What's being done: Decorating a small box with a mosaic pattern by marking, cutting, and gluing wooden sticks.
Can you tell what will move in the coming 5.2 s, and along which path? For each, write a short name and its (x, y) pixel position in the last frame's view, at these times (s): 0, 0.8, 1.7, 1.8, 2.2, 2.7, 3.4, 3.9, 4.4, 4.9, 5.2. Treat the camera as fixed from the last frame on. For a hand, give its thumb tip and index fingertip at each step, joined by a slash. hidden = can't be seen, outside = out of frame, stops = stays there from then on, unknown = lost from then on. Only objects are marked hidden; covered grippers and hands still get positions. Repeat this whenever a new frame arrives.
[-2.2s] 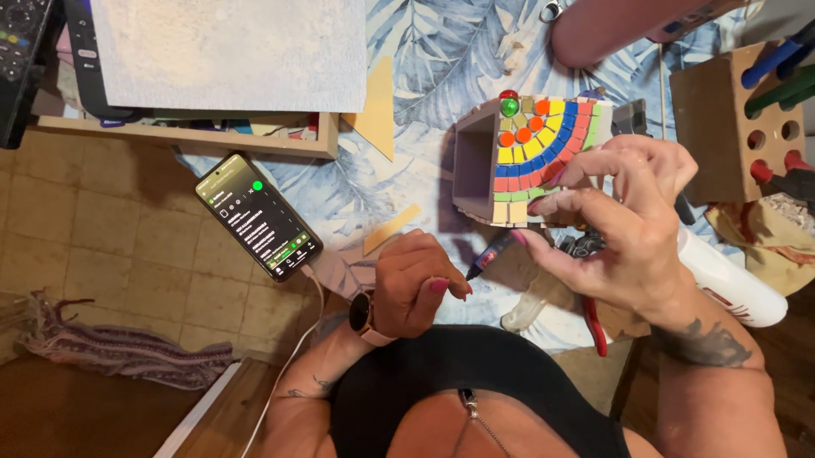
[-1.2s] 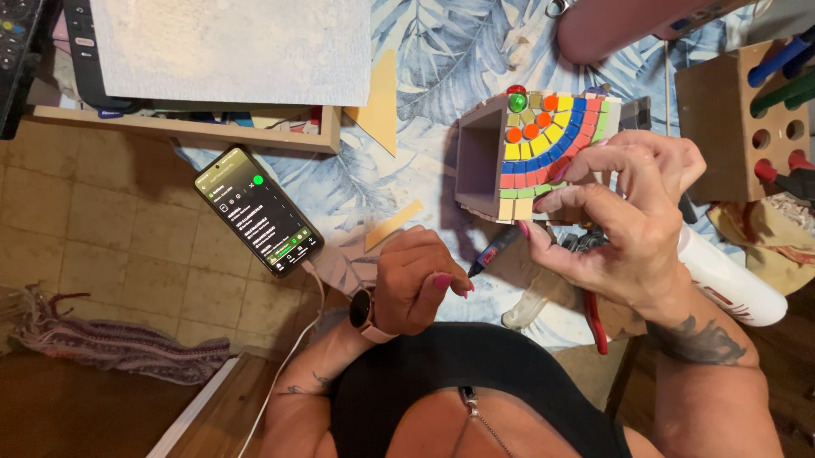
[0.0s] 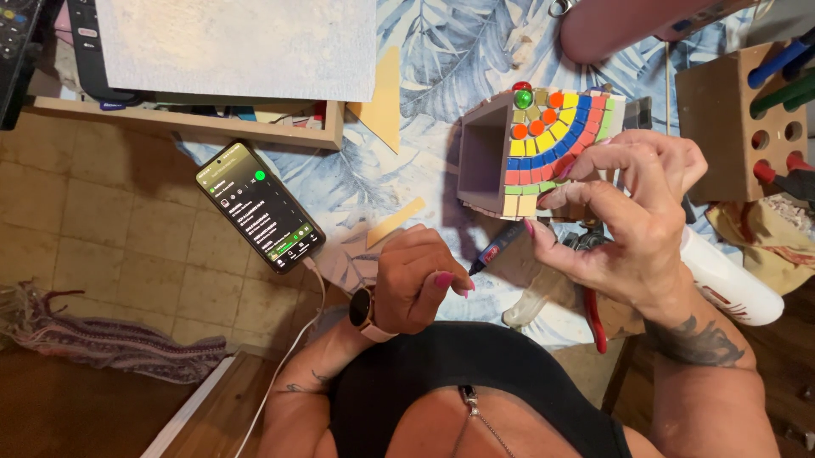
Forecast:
long cream mosaic strip: (395, 221) (404, 241) (452, 300) (465, 325) (527, 313) (558, 275) (548, 234) (544, 230) stops
blue marker with black cap: (497, 247) (497, 247) (497, 247) (515, 248) (616, 327) (662, 265) (656, 232) (643, 235) (638, 231) stops
left hand: (448, 269)/(467, 287) (374, 267)/(376, 247) (451, 320)/(449, 305) (458, 337)/(470, 336) (532, 340)/(525, 314) (561, 302)/(547, 285) (551, 267)/(546, 290) (549, 257)/(554, 289) (556, 252)/(548, 297) (550, 253)/(542, 298) (555, 247)/(545, 289)
right hand: (531, 215)/(564, 207) (666, 255)/(672, 264) (503, 260)/(534, 281) (500, 245)/(530, 266) (610, 313)/(594, 302) (577, 282)/(632, 257) (592, 222)/(633, 231) (590, 258)/(635, 241) (623, 213)/(631, 236) (605, 218)/(627, 230) (609, 213)/(625, 230)

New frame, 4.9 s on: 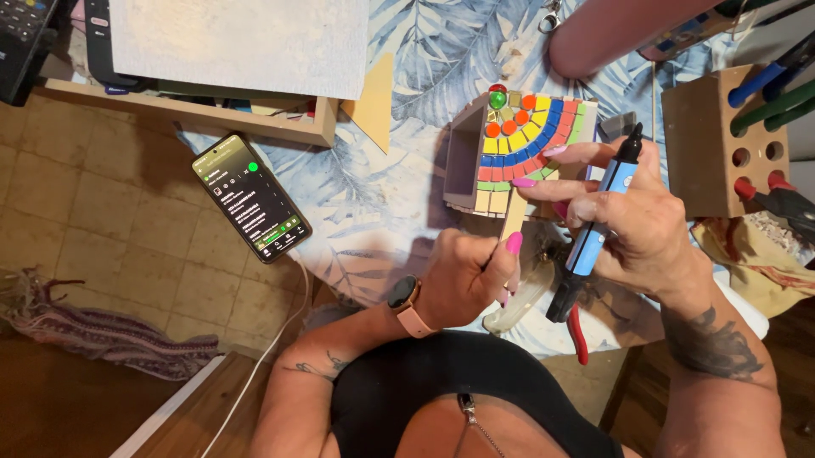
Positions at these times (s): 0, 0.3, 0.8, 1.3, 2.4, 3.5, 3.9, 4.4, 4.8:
blue marker with black cap: (597, 224) (595, 223) (702, 247) (726, 254) (698, 260) (642, 273) (620, 272) stops
left hand: (514, 243)/(508, 290) (517, 236)/(511, 281) (516, 231)/(514, 286) (512, 226)/(513, 279) stops
right hand: (566, 211)/(586, 223) (570, 207)/(585, 223) (639, 225)/(680, 223) (733, 260)/(708, 208) (654, 256)/(644, 215) (586, 259)/(591, 234) (582, 263)/(569, 237) (576, 258)/(567, 232) (576, 255)/(568, 233)

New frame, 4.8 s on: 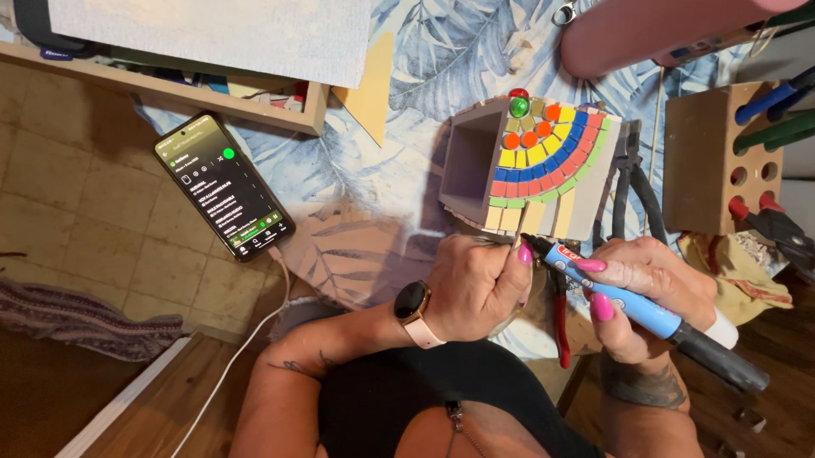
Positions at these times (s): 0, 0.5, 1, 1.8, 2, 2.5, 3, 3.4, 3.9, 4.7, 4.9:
long cream mosaic strip: (521, 232) (521, 232) (521, 231) (521, 230) (520, 231) (519, 231) (520, 231) (520, 229) (521, 231) (437, 371) (449, 363)
blue marker with black cap: (643, 312) (645, 310) (649, 310) (656, 299) (640, 298) (635, 295) (636, 294) (643, 292) (680, 295) (478, 300) (473, 250)
left hand: (525, 249)/(517, 299) (526, 249)/(516, 299) (528, 248)/(517, 298) (529, 250)/(519, 299) (528, 249)/(518, 300) (529, 248)/(517, 298) (528, 249)/(516, 299) (528, 249)/(514, 299) (529, 252)/(518, 299) (459, 395)/(455, 393) (458, 383)/(466, 371)
right hand: (595, 290)/(585, 263) (601, 291)/(594, 263) (604, 290)/(599, 264) (619, 290)/(639, 261) (601, 284)/(617, 258) (597, 281)/(612, 255) (596, 280)/(614, 256) (605, 274)/(624, 256) (647, 274)/(664, 255) (526, 300)/(522, 284) (491, 294)/(500, 275)

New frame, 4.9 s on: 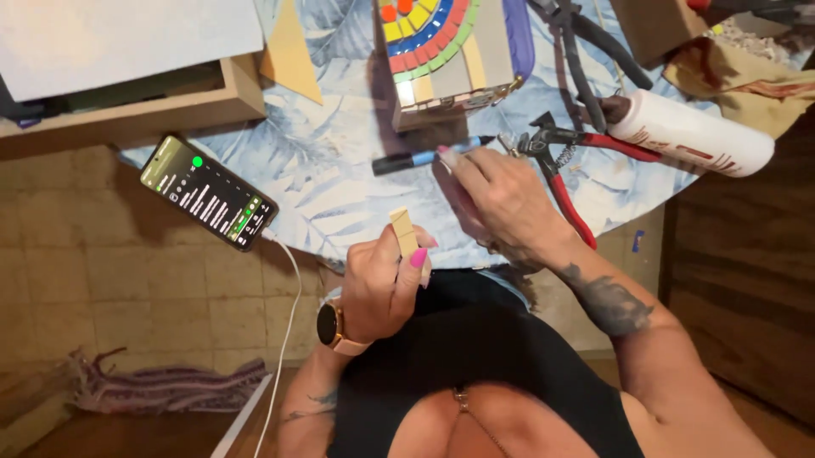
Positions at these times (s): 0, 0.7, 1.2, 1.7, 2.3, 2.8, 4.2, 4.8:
long cream mosaic strip: (407, 238) (476, 206) (497, 185) (473, 197) (468, 197) (467, 196) (410, 173) (410, 173)
red-handled tile nippers: (572, 156) (625, 180) (630, 164) (554, 177) (547, 183) (546, 180) (589, 163) (589, 163)
clear-handled glass cutter: (507, 148) (507, 148) (507, 148) (507, 148) (507, 148) (507, 148) (507, 148) (477, 242)
left hand: (418, 250)/(432, 243) (487, 228)/(475, 230) (496, 207)/(477, 209) (494, 211)/(504, 212) (491, 214)/(495, 210) (488, 211)/(492, 211) (476, 231)/(477, 216) (408, 234)/(393, 205)
right hand: (451, 181)/(452, 160) (628, 203)/(640, 221) (623, 194)/(646, 159) (589, 201)/(563, 167) (589, 206)/(559, 175) (579, 200)/(561, 180) (562, 202)/(603, 181) (479, 241)/(477, 246)

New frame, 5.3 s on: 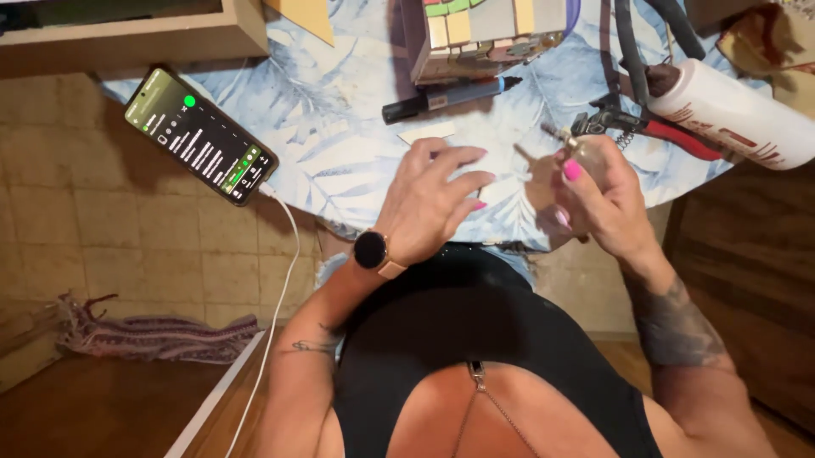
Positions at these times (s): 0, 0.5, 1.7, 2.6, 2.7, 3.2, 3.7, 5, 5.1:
clear-handled glass cutter: (577, 163) (525, 196) (545, 197) (530, 198) (530, 198) (521, 200) (513, 193) (511, 188) (512, 187)
small cream mosaic piece: (481, 193) (475, 182) (476, 187) (468, 187) (466, 186) (467, 185) stops
left hand: (482, 196)/(487, 178) (471, 212)/(464, 164) (480, 203)/(468, 171) (479, 212)/(461, 168) (477, 215)/(457, 165) (467, 227)/(449, 174) (468, 216)/(464, 168) (476, 235)/(470, 191) (475, 240)/(465, 187)
right hand: (570, 167)/(564, 153) (518, 207)/(523, 187) (542, 207)/(550, 191) (529, 208)/(536, 194) (529, 209)/(534, 191) (519, 210)/(529, 199) (515, 207)/(525, 190) stops

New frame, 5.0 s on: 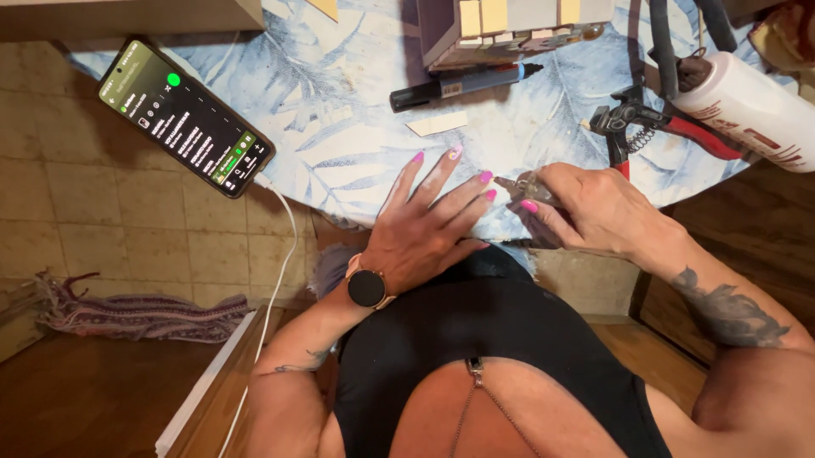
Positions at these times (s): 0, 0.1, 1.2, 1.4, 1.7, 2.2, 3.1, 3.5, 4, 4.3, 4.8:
left hand: (493, 242)/(490, 196) (493, 246)/(485, 191) (471, 244)/(478, 198) (471, 243)/(478, 198) (473, 239)/(477, 198) (471, 238)/(480, 195) (479, 237)/(483, 194) (474, 237)/(483, 190) stops

